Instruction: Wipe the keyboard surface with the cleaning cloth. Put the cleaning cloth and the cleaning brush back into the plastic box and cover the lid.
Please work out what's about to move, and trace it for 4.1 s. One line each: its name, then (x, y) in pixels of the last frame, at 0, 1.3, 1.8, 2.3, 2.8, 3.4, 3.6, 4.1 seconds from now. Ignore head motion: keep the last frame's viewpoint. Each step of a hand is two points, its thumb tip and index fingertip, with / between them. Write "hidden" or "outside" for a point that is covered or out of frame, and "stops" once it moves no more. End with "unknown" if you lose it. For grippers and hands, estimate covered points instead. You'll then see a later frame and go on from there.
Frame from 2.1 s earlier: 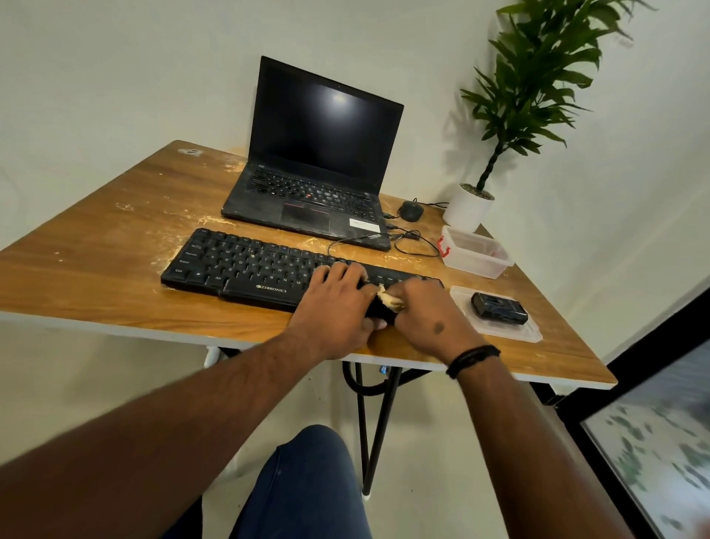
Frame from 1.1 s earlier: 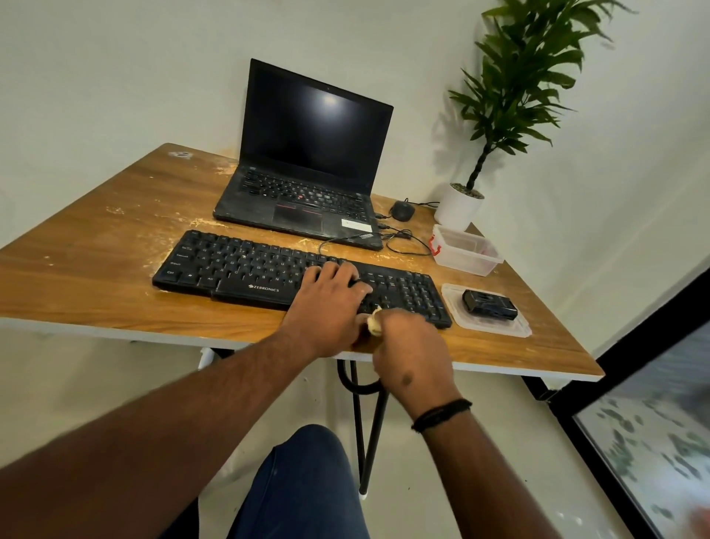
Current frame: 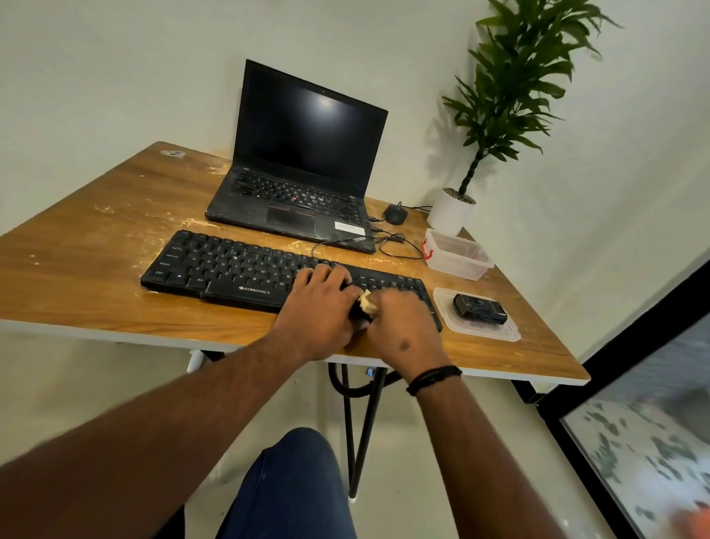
yellow cleaning cloth: (367, 302) (393, 298) (386, 282) (399, 283) (411, 307) (391, 321) (428, 307) (493, 277)
left hand: (366, 315)/(362, 288) (391, 316)/(385, 299) (399, 314)/(384, 298) (403, 316)/(386, 293) (402, 318)/(386, 291) (387, 321)/(384, 297) (399, 318)/(391, 286) (486, 269)/(459, 258)
right hand: (378, 315)/(368, 310) (391, 316)/(390, 316) (390, 288)/(388, 290) (405, 295)/(402, 291) (409, 316)/(411, 317) (405, 332)/(391, 327) (433, 306)/(440, 293) (514, 270)/(521, 279)

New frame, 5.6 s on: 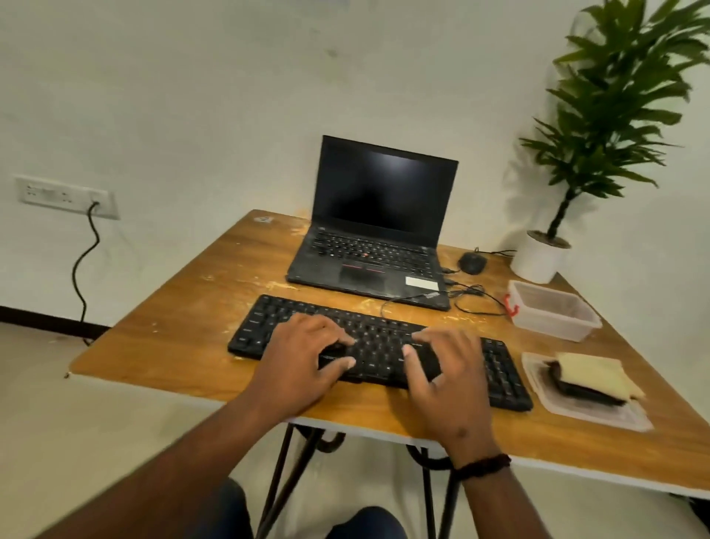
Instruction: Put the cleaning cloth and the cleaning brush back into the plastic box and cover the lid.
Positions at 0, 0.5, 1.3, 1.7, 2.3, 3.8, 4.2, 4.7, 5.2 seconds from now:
yellow cleaning cloth: (596, 374) (596, 374) (596, 374) (596, 374) (588, 371) (556, 311) (556, 311) (556, 311) hidden
black external keyboard: (375, 350) (373, 342) (369, 321) (357, 317) stops
black cleaning brush: (579, 390) (579, 390) (579, 390) (579, 390) (579, 390) (579, 390) (589, 379) (563, 286) (544, 303)
left hand: (353, 359)/(352, 342) (324, 355)/(327, 343) (333, 331)/(333, 312) (476, 336)/(472, 334) (574, 369)/(556, 363) (579, 383)/(572, 355) (579, 391)/(573, 360) (552, 299)/(547, 280) (534, 307)/(525, 292)
right hand: (410, 348)/(415, 338) (371, 366)/(386, 326) (369, 332)/(388, 301) (518, 334)/(531, 321) (603, 370)/(623, 372) (596, 351)/(596, 348) (581, 395)/(582, 365) (559, 297)/(564, 278) (547, 309)/(545, 297)

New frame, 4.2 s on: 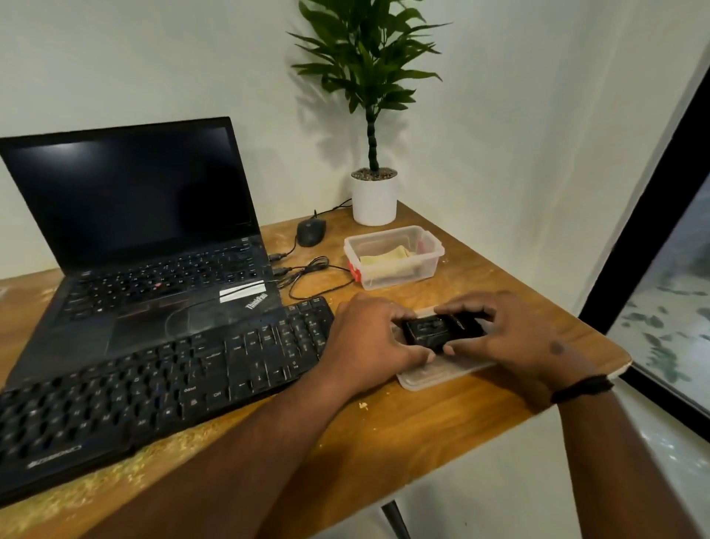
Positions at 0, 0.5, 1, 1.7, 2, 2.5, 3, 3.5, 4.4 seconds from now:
black cleaning brush: (442, 330) (390, 227) (385, 251) stops
clear plastic lid: (444, 358) (444, 358) (444, 358) (436, 344) (410, 248) (383, 226) (388, 239) (389, 246) (390, 246)
left hand: (438, 349)/(423, 311) (385, 246)/(375, 224) (378, 259)/(365, 245) (381, 354)/(374, 359) (339, 250)/(358, 269) (355, 235)/(342, 238) (354, 243)/(341, 247) (365, 255)/(346, 256) (365, 252)/(340, 221)
right hand: (443, 350)/(433, 313) (391, 240)/(391, 215) (390, 257)/(386, 242) (479, 305)/(485, 310) (487, 216)/(469, 222) (428, 216)/(426, 224) (435, 231)/(430, 235) (436, 234)/(434, 234) (433, 232)/(439, 226)

